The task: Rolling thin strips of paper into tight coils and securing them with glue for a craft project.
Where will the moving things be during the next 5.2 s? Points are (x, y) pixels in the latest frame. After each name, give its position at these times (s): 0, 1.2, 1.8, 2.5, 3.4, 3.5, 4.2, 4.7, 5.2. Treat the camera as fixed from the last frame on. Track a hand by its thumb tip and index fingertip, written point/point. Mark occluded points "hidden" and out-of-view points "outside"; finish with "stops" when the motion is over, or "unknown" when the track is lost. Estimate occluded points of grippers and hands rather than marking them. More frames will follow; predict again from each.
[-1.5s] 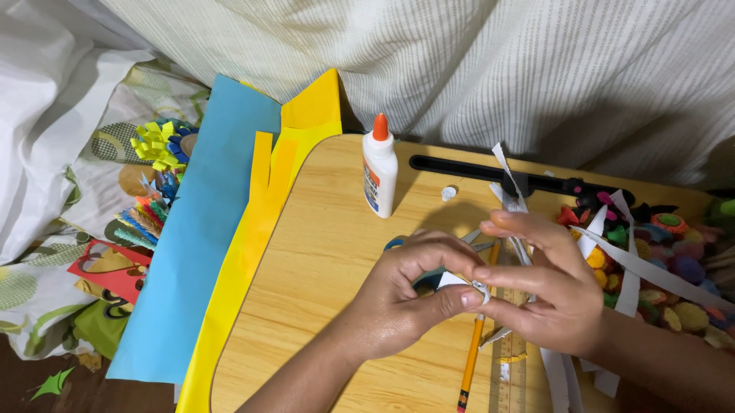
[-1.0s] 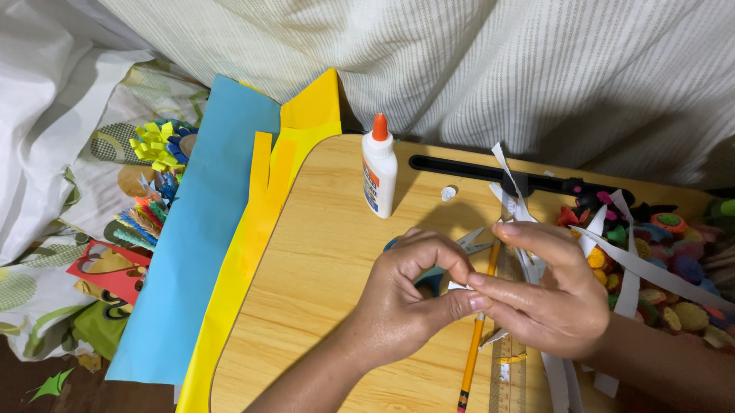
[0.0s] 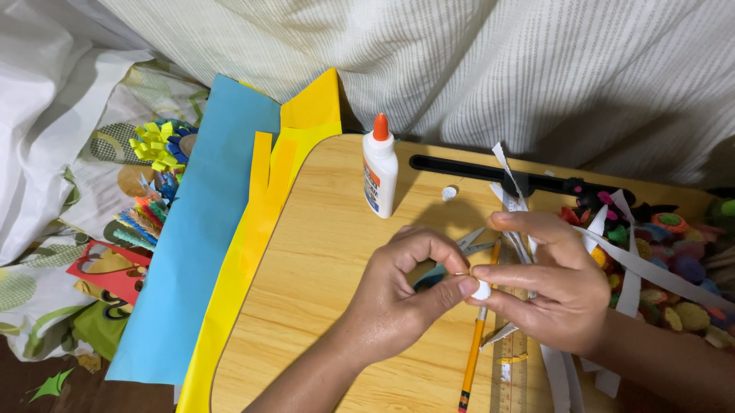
white fringed paper coil: (480, 289) (479, 282) (464, 260) (469, 257) (471, 261) (471, 262) (469, 262) (464, 264) (474, 266)
white glue bottle with orange cap: (380, 172) (380, 172) (380, 172) (380, 172) (380, 172) (380, 172) (380, 172) (380, 172) (361, 174)
left hand: (479, 278)/(465, 283) (481, 292)/(477, 275) (476, 270)/(459, 264) (453, 250)/(449, 267) (466, 261)/(448, 261) (465, 266)/(454, 260) (438, 255)/(443, 256) (383, 221)/(430, 186) (369, 187)/(381, 167)
right hand: (478, 291)/(483, 271) (494, 292)/(486, 278) (467, 285)/(472, 266) (475, 273)/(474, 248) (485, 267)/(469, 251) (486, 268)/(471, 253) (468, 279)/(476, 267) (471, 280)/(472, 262) (483, 280)/(500, 272)

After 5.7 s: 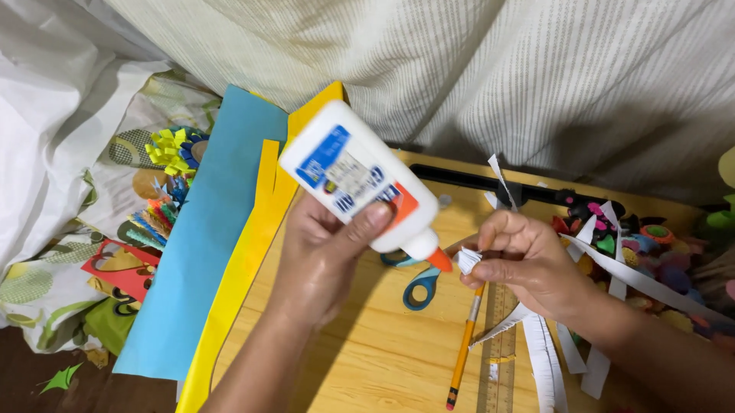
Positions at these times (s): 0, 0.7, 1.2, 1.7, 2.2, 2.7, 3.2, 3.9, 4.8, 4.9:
white fringed paper coil: (469, 260) (471, 283) (476, 288) (473, 294) (472, 295) (469, 296) (469, 294) (450, 292) stops
white glue bottle with orange cap: (363, 181) (362, 201) (357, 210) (363, 214) (368, 220) (370, 228) (365, 225) (345, 199) stops
left hand: (385, 215)/(384, 190) (392, 232)/(388, 206) (392, 247)/(390, 222) (399, 251)/(395, 224) (407, 259)/(404, 238) (414, 272)/(414, 252) (412, 270)/(407, 248) (371, 218)/(366, 199) (382, 225)/(374, 202) (383, 226)/(375, 202)
right hand: (480, 269)/(481, 249) (482, 293)/(478, 277) (485, 295)/(482, 275) (483, 301)/(477, 281) (479, 306)/(476, 285) (482, 304)/(475, 285) (478, 301)/(471, 283) (461, 304)/(455, 293) (459, 296)/(456, 289) (457, 296)/(455, 289)

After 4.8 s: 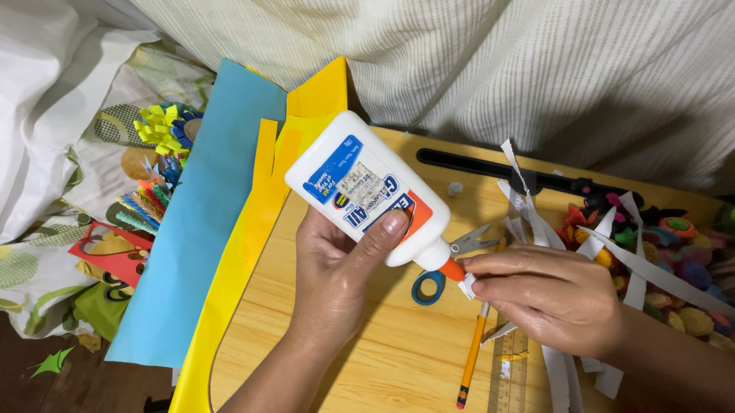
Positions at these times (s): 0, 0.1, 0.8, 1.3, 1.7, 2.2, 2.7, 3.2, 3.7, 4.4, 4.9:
white fringed paper coil: (469, 286) (467, 287) (477, 286) (477, 283) (477, 284) (476, 274) (478, 266) (480, 262) (480, 260) (503, 245) (491, 258)
white glue bottle with orange cap: (371, 193) (372, 193) (377, 198) (376, 203) (376, 206) (381, 222) (398, 170) (367, 136) (377, 144) (377, 155) (377, 155)
left hand: (399, 220)/(389, 192) (401, 221)/(390, 193) (406, 223)/(396, 200) (412, 236)/(404, 210) (416, 240)/(404, 215) (434, 267)/(426, 246) (358, 182)/(389, 143) (371, 153)/(380, 148) (380, 159)/(397, 153) (491, 256)/(483, 248) (485, 268)/(480, 254)
right hand: (477, 296)/(475, 288) (476, 296)/(473, 289) (486, 293)/(485, 283) (482, 290)/(485, 281) (482, 291)/(486, 283) (482, 284)/(482, 275) (479, 280)/(488, 273) (484, 275)/(485, 267) (487, 271)/(485, 264) (507, 267)/(514, 246) (499, 269)/(505, 261)

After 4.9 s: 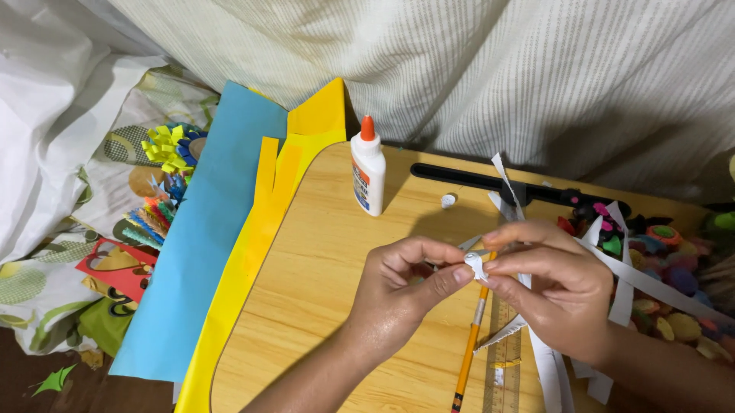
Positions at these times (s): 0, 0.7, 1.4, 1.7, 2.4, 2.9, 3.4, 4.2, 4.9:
left hand: (469, 274)/(465, 262) (472, 277)/(461, 271) (471, 277)/(463, 253) (468, 273)/(465, 255) (466, 272)/(459, 262) (464, 276)/(457, 262) (474, 286)/(460, 270) (468, 279)/(460, 272) (469, 280)/(466, 276)
right hand: (483, 275)/(488, 268) (484, 281)/(483, 264) (479, 283)/(491, 245) (485, 278)/(496, 245) (476, 286)/(484, 260) (474, 278)/(503, 247) (482, 271)/(490, 263) (478, 276)/(473, 259) (465, 283)/(474, 261)

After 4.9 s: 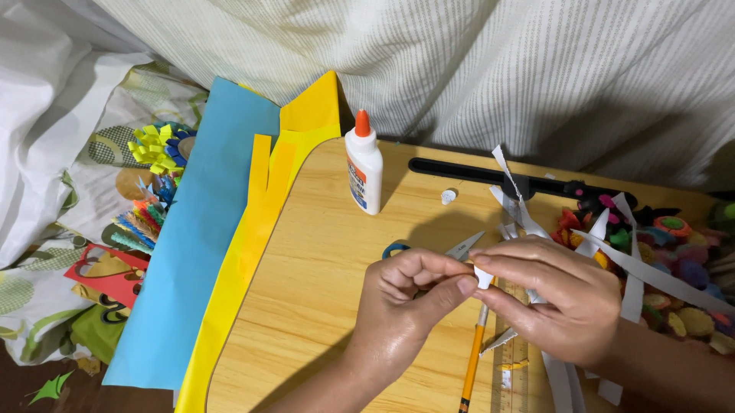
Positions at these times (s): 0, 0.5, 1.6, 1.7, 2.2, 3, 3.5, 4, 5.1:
white fringed paper coil: (483, 276) (481, 284) (483, 266) (482, 265) (475, 273) (476, 278) (481, 267) (488, 259) (474, 265)
left hand: (474, 284)/(471, 280) (474, 293)/(455, 276) (467, 275)/(469, 269) (466, 277)/(467, 268) (457, 276)/(459, 277) (458, 279)/(453, 288) (450, 290)/(467, 266) (465, 287)/(472, 259) (463, 272)/(454, 273)
right hand: (469, 287)/(478, 264) (471, 292)/(475, 270) (482, 284)/(485, 224) (483, 283)/(488, 225) (478, 291)/(482, 231) (479, 291)/(474, 269) (481, 284)/(479, 254) (483, 278)/(488, 247) (476, 287)/(474, 257)

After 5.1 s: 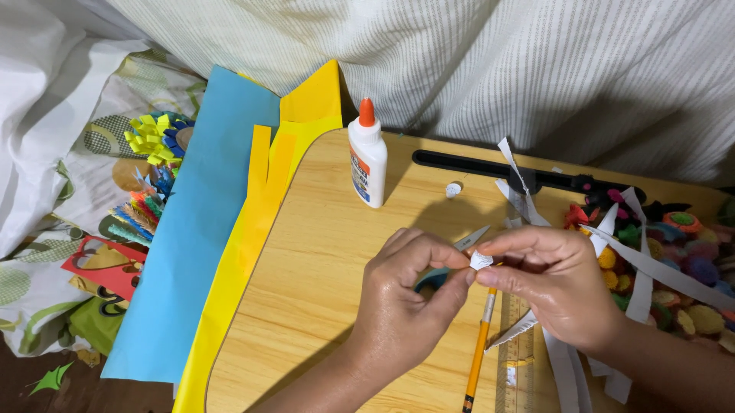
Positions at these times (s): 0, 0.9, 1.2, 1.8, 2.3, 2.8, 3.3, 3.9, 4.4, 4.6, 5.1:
white fringed paper coil: (481, 260) (470, 279) (470, 281) (464, 273) (469, 270) (475, 264) (478, 265) (485, 253) (473, 246) (475, 246) (476, 207)
left hand: (470, 267)/(462, 269) (467, 281)/(478, 257) (466, 281)/(474, 266) (466, 281)/(473, 260) (479, 283)/(482, 251) (451, 277)/(464, 236) (454, 276)/(461, 249) (490, 265)/(486, 253) (465, 257)/(468, 239) (475, 262)/(471, 240) (469, 212)/(471, 195)
right hand: (482, 282)/(480, 252) (473, 285)/(463, 222) (468, 286)/(459, 215) (470, 282)/(457, 218) (479, 273)/(450, 214) (474, 279)/(470, 196) (476, 278)/(477, 252) (483, 258)/(509, 198) (482, 259)/(501, 169) (482, 260)/(500, 174) (500, 226)/(501, 181)

